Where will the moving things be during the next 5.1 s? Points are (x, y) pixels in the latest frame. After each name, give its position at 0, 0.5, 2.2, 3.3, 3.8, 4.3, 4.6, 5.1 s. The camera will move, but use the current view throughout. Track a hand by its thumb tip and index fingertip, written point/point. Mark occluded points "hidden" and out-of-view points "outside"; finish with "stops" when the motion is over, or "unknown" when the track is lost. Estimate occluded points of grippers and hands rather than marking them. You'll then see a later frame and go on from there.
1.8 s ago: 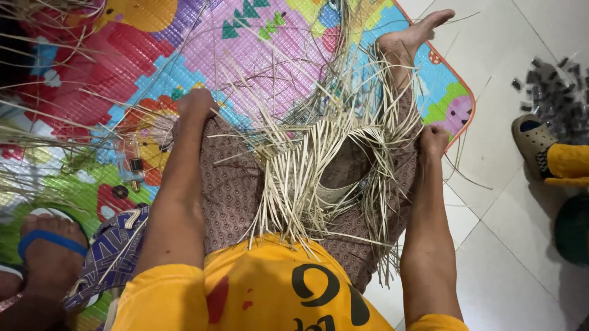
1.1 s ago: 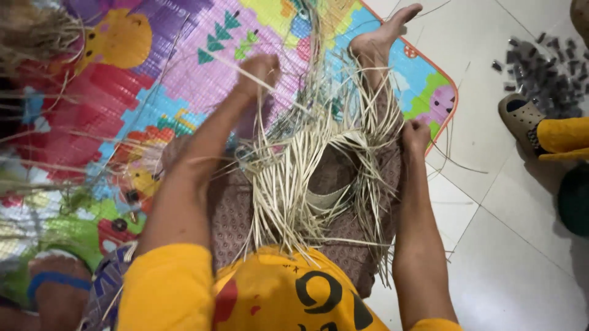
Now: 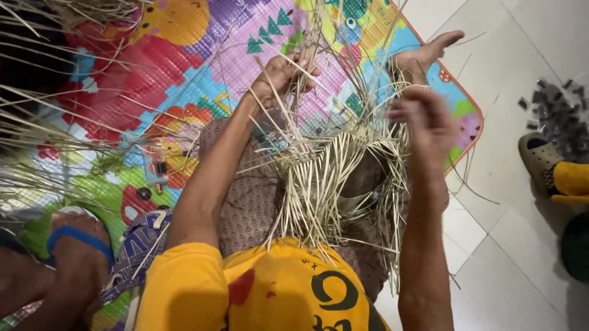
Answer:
bundle of loose straw strips: (307, 51) (291, 49) (428, 114) stops
single long straw strip: hidden hidden outside (481, 216) (516, 255) (447, 209) (413, 186) (383, 153)
left hand: (305, 62)/(310, 64) (300, 65)/(306, 67) (314, 85)/(302, 71) (445, 162)/(441, 161) unknown
right hand: (406, 103)/(409, 90) (335, 70)/(334, 47) outside (509, 267)/(499, 264) outside (548, 310)/(535, 308) (402, 231)/(399, 229) (488, 268)/(486, 261)

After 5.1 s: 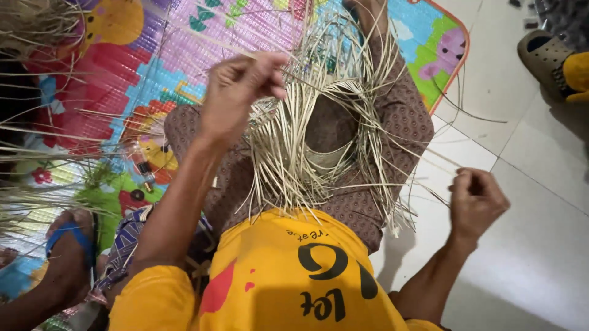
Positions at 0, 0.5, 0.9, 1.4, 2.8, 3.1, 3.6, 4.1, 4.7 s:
partly woven straw basket: (315, 131) (315, 131) (315, 131) (315, 131) (315, 131) (290, 130) (278, 128) (287, 132) (290, 130)
single long straw strip: (318, 90) (289, 86) (323, 114) (289, 115) (301, 92) (297, 86) (295, 91) (280, 94) (275, 89)
left hand: (267, 62)/(280, 63) (354, 139)/(363, 134) (296, 99)/(303, 92) (308, 125)/(315, 117) (274, 93)/(271, 96) (281, 90)/(284, 93) (277, 94)/(274, 97) (242, 107)/(235, 109) (198, 106)/(192, 110)
right hand: (468, 176)/(464, 170) (448, 136)/(471, 118) (378, 151)/(375, 151) (325, 134)/(318, 131) (480, 86)/(490, 66) (317, 90)/(315, 85) (309, 90)/(315, 90) (308, 92)/(310, 88) (307, 87)/(312, 86)

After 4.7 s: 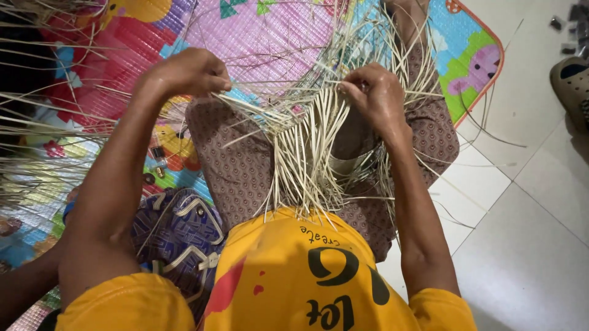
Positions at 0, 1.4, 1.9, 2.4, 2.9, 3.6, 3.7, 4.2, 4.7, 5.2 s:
single long straw strip: (308, 83) (312, 89) (326, 90) (330, 86) (328, 91) (331, 92) (331, 92) (327, 89) (332, 93) (343, 93)
left hand: (226, 88)/(218, 92) (209, 82)/(202, 76) (221, 43)/(218, 30) (320, 86)/(309, 96) (325, 91)/(317, 93) (325, 93)/(320, 92) (325, 93)/(320, 92) (317, 94)/(321, 95) (322, 92)/(315, 93) (324, 88)/(319, 90)
right hand: (342, 85)/(347, 85) (339, 90)/(345, 94) (340, 91)/(346, 96) (340, 88)/(345, 90) (332, 93)/(341, 92) (339, 95)/(347, 91) (334, 100)/(342, 88) (332, 91)/(333, 88) (332, 93)/(325, 102) (361, 51)/(362, 50)

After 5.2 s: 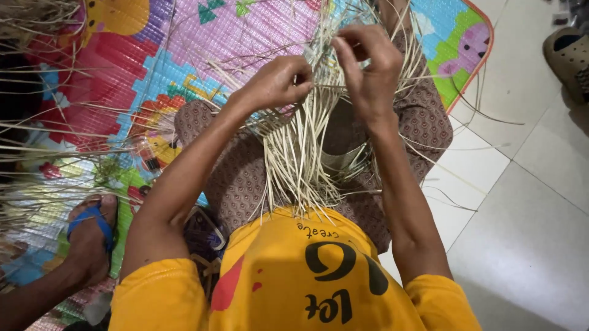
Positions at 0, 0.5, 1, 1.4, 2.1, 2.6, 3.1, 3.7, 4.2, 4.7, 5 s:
left hand: (308, 83)/(303, 86) (306, 84)/(302, 87) (307, 83)/(299, 87) (309, 78)/(302, 84) (308, 78)/(302, 84) (307, 78)/(303, 83) (305, 82)/(295, 95) (333, 94)/(312, 100) (331, 101)/(321, 86) (334, 90)/(325, 91) (331, 97)/(323, 88)
right hand: (338, 42)/(338, 42) (312, 103)/(323, 108) (320, 126)/(327, 131) (365, 177)/(367, 181) (403, 204)/(403, 205) (455, 199)/(454, 219) (568, 180)/(582, 162) (303, 168)/(310, 176) (355, 118)/(350, 108) (340, 99)/(336, 84) (334, 96)/(333, 92)

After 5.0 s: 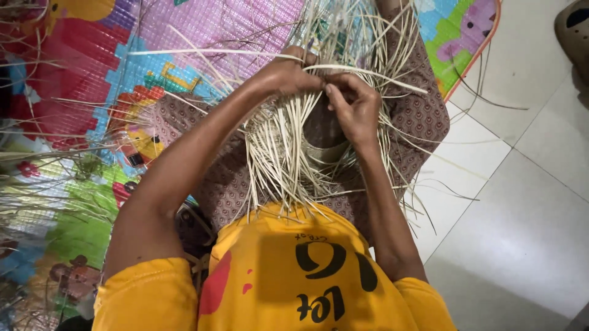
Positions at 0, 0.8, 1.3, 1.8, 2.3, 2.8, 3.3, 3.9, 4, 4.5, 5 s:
partly woven straw basket: (311, 129) (310, 128) (313, 123) (314, 123) (320, 122) (319, 126) (314, 127) (314, 126) (316, 125) (324, 122) (336, 126)
left hand: (326, 87)/(317, 77) (321, 75)/(296, 84) (314, 77)/(304, 81) (304, 68)/(299, 82) (301, 75)/(299, 74) (307, 72)/(290, 80) (304, 75)/(283, 84) (309, 78)/(299, 84) (306, 79)/(301, 81) (314, 74)/(308, 81) (307, 80)/(306, 83)
right hand: (329, 86)/(328, 81) (340, 97)/(341, 72) (334, 107)/(342, 105) (297, 94)/(296, 81) (334, 99)/(341, 92) (321, 93)/(322, 88) (320, 101)/(321, 89) (316, 102)/(312, 92) (315, 107)/(309, 95) (338, 88)/(338, 85) (259, 101)/(259, 90)

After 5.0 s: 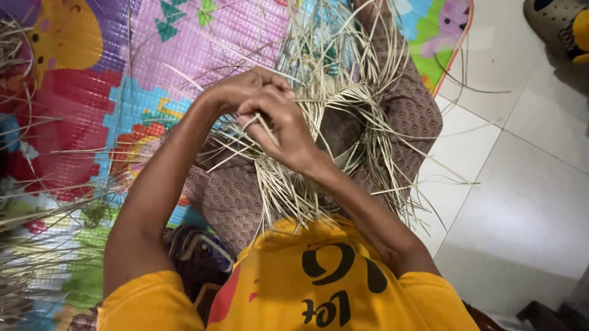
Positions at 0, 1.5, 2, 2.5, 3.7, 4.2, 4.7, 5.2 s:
partly woven straw basket: (318, 136) (313, 130) (302, 131) (301, 127) (299, 131) stops
left hand: (284, 98)/(284, 101) (281, 88)/(288, 87) (283, 85)/(289, 78) (283, 87)/(284, 75) (282, 86)/(281, 68) (286, 87)/(284, 68) (283, 88)/(278, 90) (283, 85)/(281, 84)
right hand: (242, 123)/(239, 114) (290, 81)/(299, 80) (289, 82)/(292, 83) (297, 80)/(293, 77) (290, 81)/(292, 78) (284, 74)/(286, 78) (307, 105)/(306, 103) (311, 103)/(312, 84)

